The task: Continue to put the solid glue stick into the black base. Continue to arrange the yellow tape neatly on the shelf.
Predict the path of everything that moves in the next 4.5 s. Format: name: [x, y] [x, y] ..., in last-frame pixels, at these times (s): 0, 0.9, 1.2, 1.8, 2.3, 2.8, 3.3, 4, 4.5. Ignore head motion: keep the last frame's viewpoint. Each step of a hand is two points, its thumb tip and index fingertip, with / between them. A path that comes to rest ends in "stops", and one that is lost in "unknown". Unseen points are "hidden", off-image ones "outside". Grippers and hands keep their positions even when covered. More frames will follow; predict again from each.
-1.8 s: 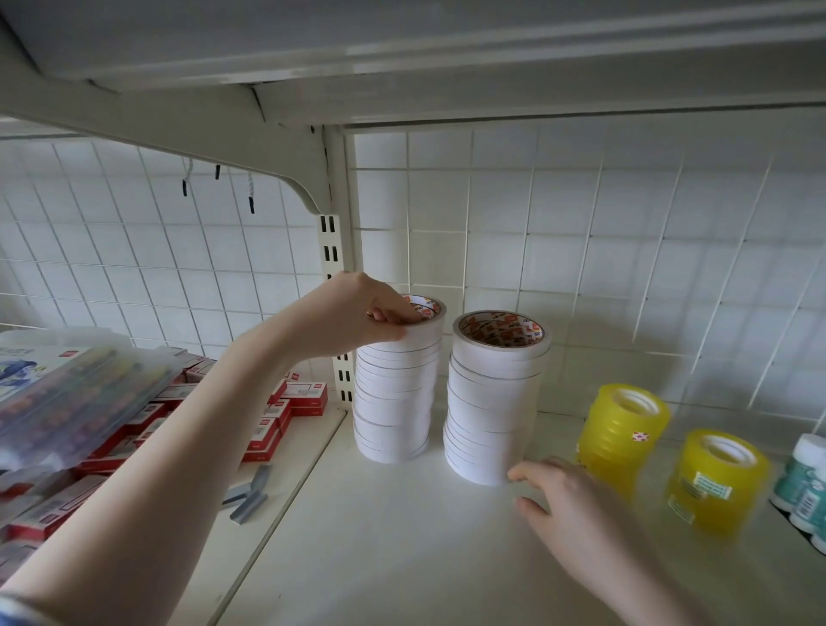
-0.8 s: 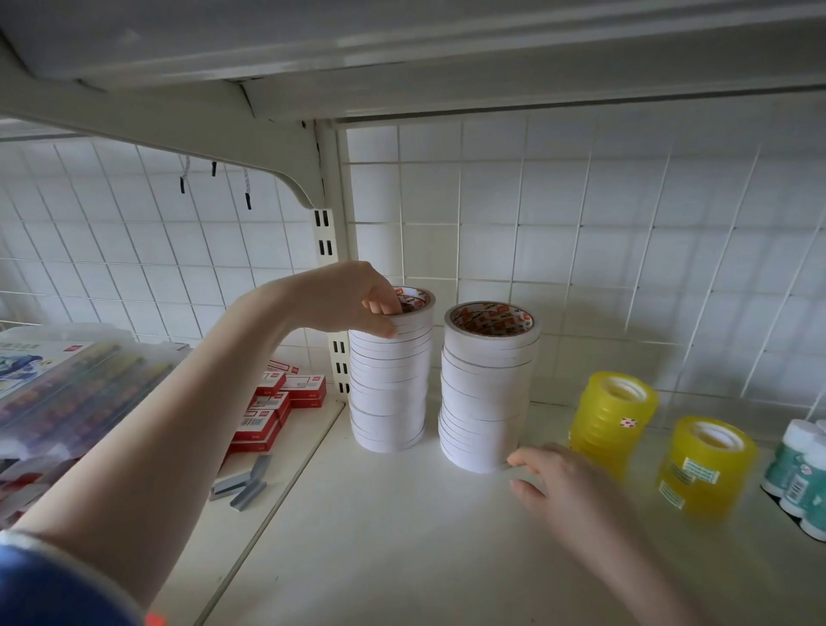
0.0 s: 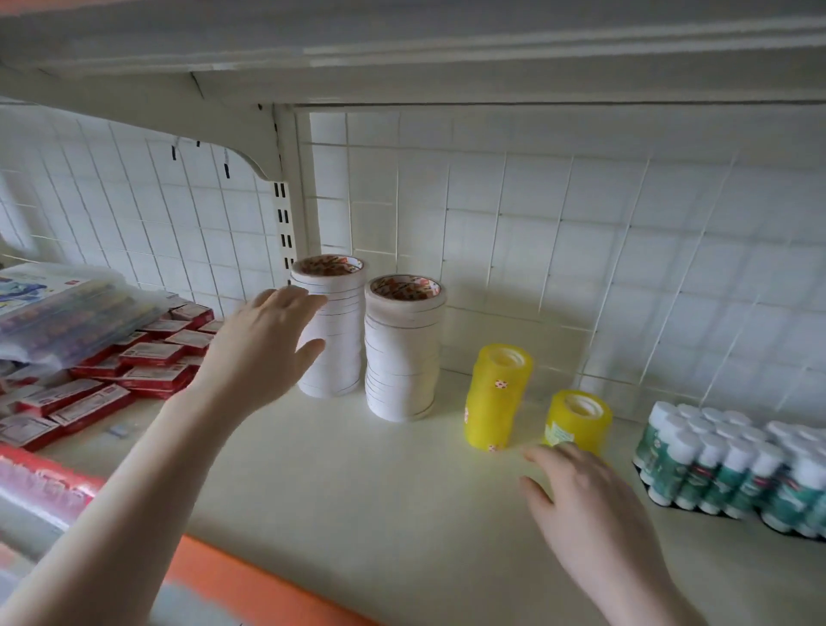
left hand: [318, 340]/[320, 294] outside unknown
right hand: [513, 482]/[514, 458] outside unknown

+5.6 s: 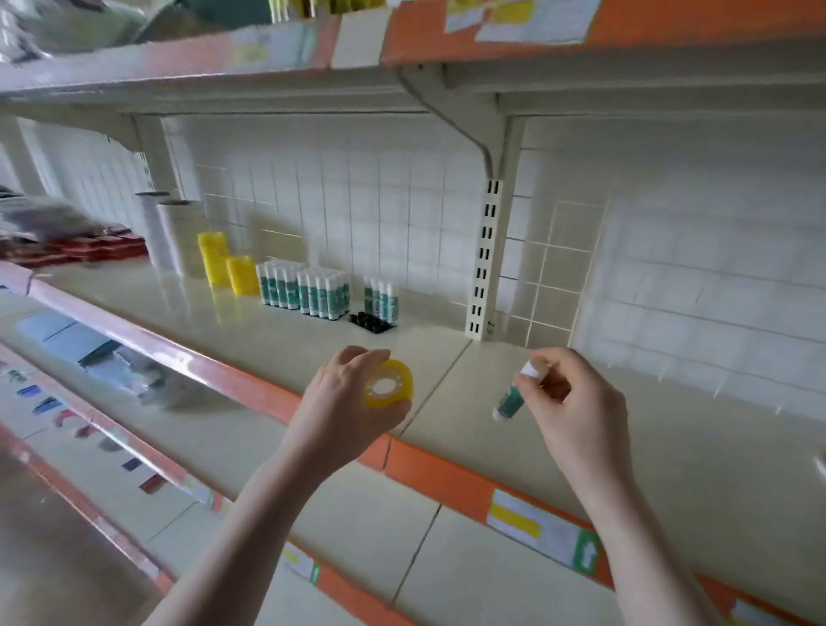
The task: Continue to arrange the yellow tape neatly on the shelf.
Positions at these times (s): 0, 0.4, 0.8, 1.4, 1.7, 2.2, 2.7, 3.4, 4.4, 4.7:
yellow tape roll with green label: [386, 385] [314, 349] [302, 322] [292, 319] [289, 317] [290, 321] [287, 319] [286, 320] [248, 296] [222, 271]
green and white glue stick: [519, 391] [408, 310] [369, 280] [357, 291] [356, 292] stops
left hand: [412, 401]/[390, 349] [328, 353]/[317, 316] [311, 323]/[305, 297] [297, 321]/[300, 295] [286, 314]/[305, 298] [290, 320]/[305, 299] [289, 318]/[302, 300] [288, 318]/[301, 300] [254, 297]/[259, 279] [226, 276]/[228, 251]
right hand: [520, 379]/[527, 370] [410, 301]/[413, 294] [375, 269]/[374, 261] [360, 281]/[359, 276] [362, 278]/[365, 279] [366, 281]/[371, 283] [364, 280]/[368, 283] [367, 285]/[365, 291] [319, 287]/[320, 289] [287, 310]/[281, 299]

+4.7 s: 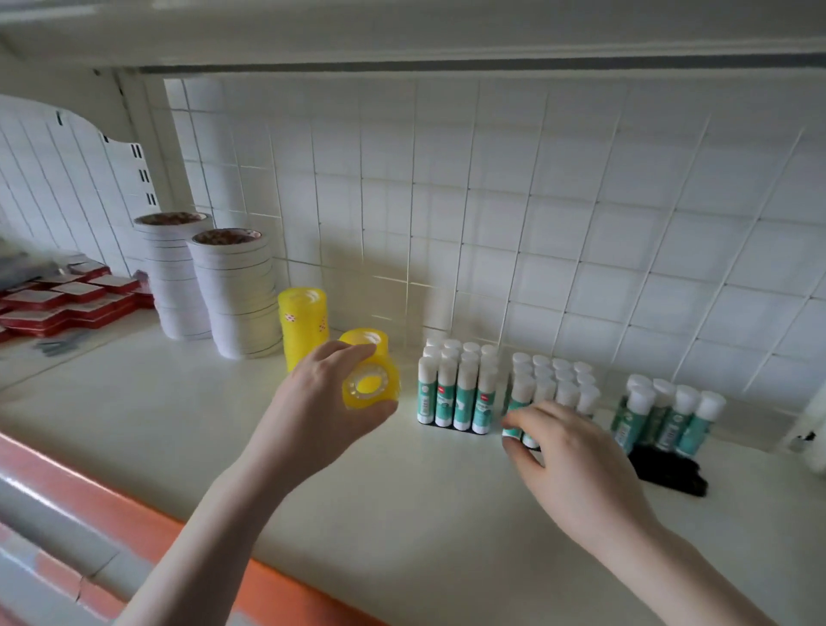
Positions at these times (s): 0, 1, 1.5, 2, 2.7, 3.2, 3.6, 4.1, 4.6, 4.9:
yellow tape roll with green label: [370, 385] [365, 335] stops
left hand: [394, 403]/[376, 341] [377, 339]/[368, 301] [379, 341]/[359, 302] [386, 340]/[364, 304] [371, 365]/[350, 303] [550, 548]/[514, 457] outside outside unknown
right hand: [511, 455]/[510, 440] [427, 476]/[422, 454] [435, 474]/[424, 449] [439, 476]/[428, 451] [507, 444]/[512, 419] outside outside unknown

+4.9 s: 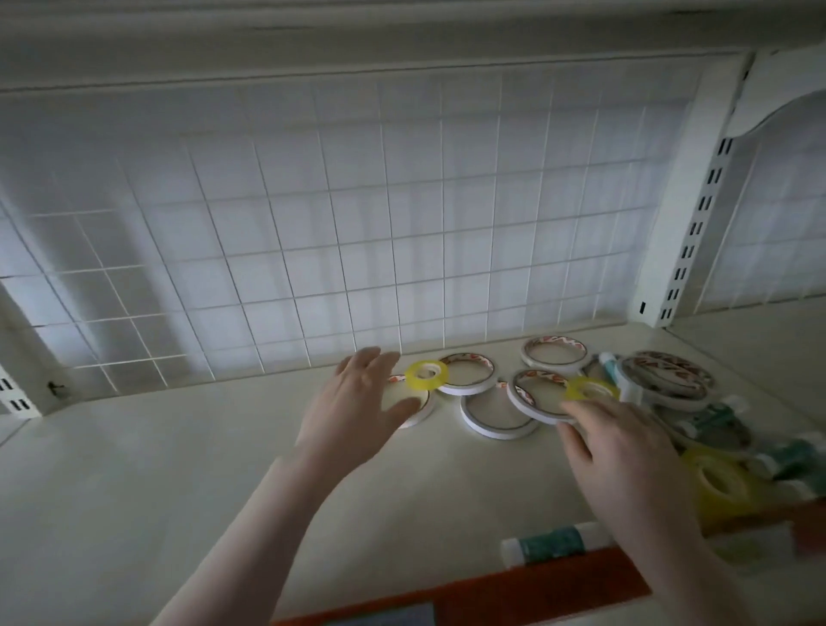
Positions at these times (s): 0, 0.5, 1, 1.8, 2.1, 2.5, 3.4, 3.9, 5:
small yellow tape roll: [426, 374] [431, 371] [430, 373] [321, 379] [282, 410] [180, 462] outside outside outside
thin white tape ring: [465, 373] [465, 373] [465, 373] [461, 372] [460, 367] [389, 379] outside outside outside
left hand: [419, 389]/[402, 338] [449, 373]/[430, 349] [447, 373]/[428, 358] [345, 372]/[317, 341] [309, 403]/[272, 365] [214, 459]/[169, 412] outside outside outside
right hand: [563, 447]/[568, 425] [538, 408]/[525, 392] [537, 438]/[537, 421] [469, 428]/[464, 400] [459, 388]/[468, 391] [395, 421]/[388, 414] outside outside outside

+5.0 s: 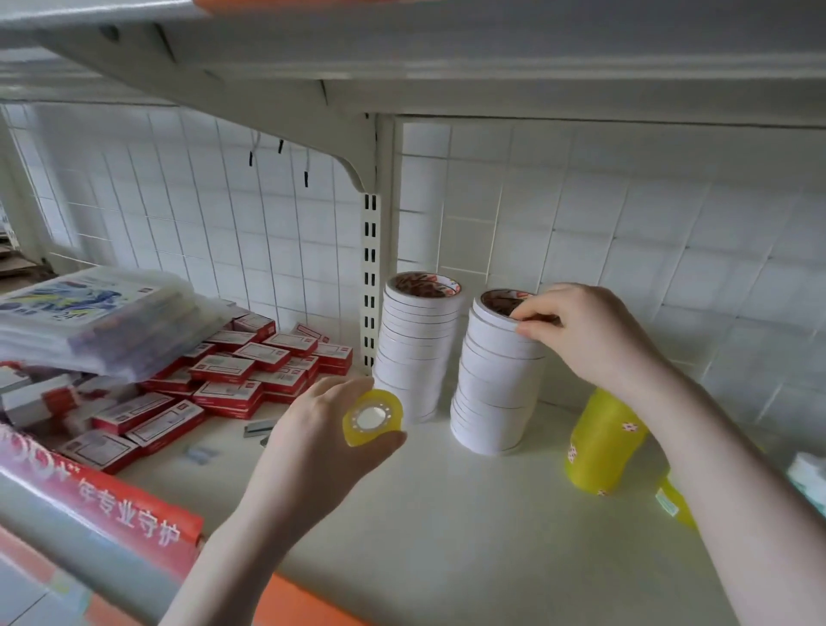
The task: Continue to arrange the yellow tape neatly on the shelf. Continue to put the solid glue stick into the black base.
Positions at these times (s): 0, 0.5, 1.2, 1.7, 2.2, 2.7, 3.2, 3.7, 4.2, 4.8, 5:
small yellow tape roll: [372, 417] [379, 419] [424, 426] [631, 427] [658, 392] [649, 391] [644, 391] stops
left hand: [406, 430]/[380, 368] [415, 430]/[387, 366] [456, 438]/[428, 371] [649, 444]/[615, 370] [669, 406]/[634, 350] [657, 416]/[622, 355] [652, 419]/[620, 358] [650, 427]/[624, 358] [641, 425]/[613, 358] [667, 510]/[639, 422] [751, 614]/[722, 504]
right hand: [521, 318]/[511, 317] [516, 320]/[506, 319] [590, 330]/[578, 321] [814, 433]/[811, 431] outside [814, 462]/[819, 455] [816, 465]/[814, 456] [814, 464]/[810, 452] [813, 471]/[808, 455] outside outside

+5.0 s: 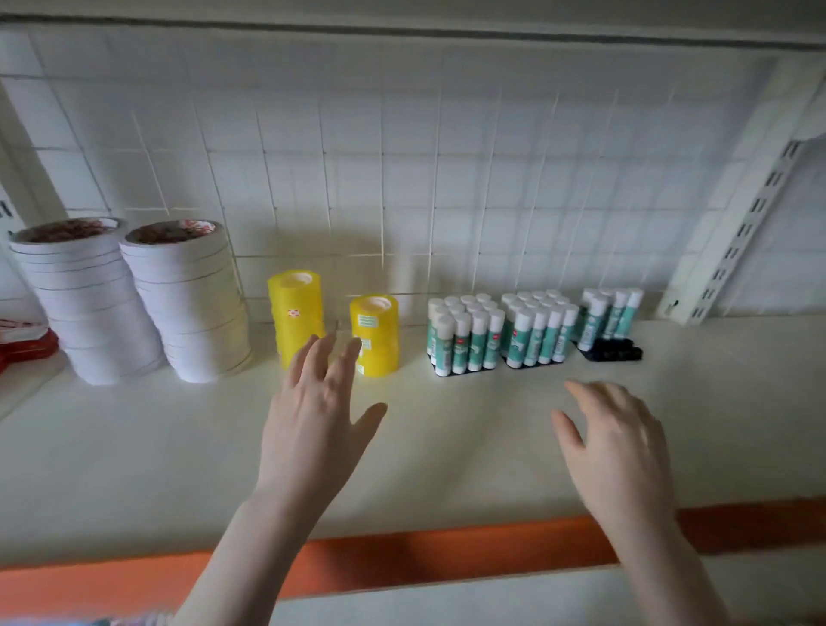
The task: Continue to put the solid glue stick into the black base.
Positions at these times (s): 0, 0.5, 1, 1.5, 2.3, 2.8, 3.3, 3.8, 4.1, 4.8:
thin white tape ring: hidden outside outside outside outside outside outside outside outside [780, 421]
left hand: [377, 417]/[352, 350] [751, 461]/[723, 388] outside outside outside outside outside outside outside outside
right hand: [563, 422]/[574, 392] outside outside outside outside outside outside outside outside outside

